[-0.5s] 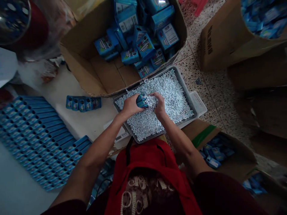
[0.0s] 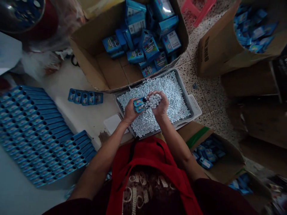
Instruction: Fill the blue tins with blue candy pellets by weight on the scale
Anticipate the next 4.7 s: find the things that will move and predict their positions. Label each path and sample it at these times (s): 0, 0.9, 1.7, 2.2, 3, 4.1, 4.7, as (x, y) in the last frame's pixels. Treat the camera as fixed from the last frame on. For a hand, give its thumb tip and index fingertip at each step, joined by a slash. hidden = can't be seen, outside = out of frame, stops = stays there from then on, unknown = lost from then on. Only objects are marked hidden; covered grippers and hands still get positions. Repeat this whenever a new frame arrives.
bunch of blue tins: (140, 105) (134, 102) (143, 104) (140, 102) (137, 101) (135, 107) (137, 103)
handful of pale blue candy pellets: (154, 100) hidden (153, 101) (161, 100) hidden (140, 98) (143, 100)
left hand: (144, 110)/(137, 100) (138, 106)/(132, 97) (141, 110)/(141, 100) (144, 108)/(139, 98) (142, 105)/(136, 95) (134, 111)/(134, 101) (141, 109)/(136, 98)
right hand: (159, 90)/(154, 95) (154, 102)/(148, 108) (159, 91)/(154, 95) (171, 89)/(162, 92) (156, 101)/(148, 105) (147, 86)/(145, 96) (147, 96)/(142, 99)

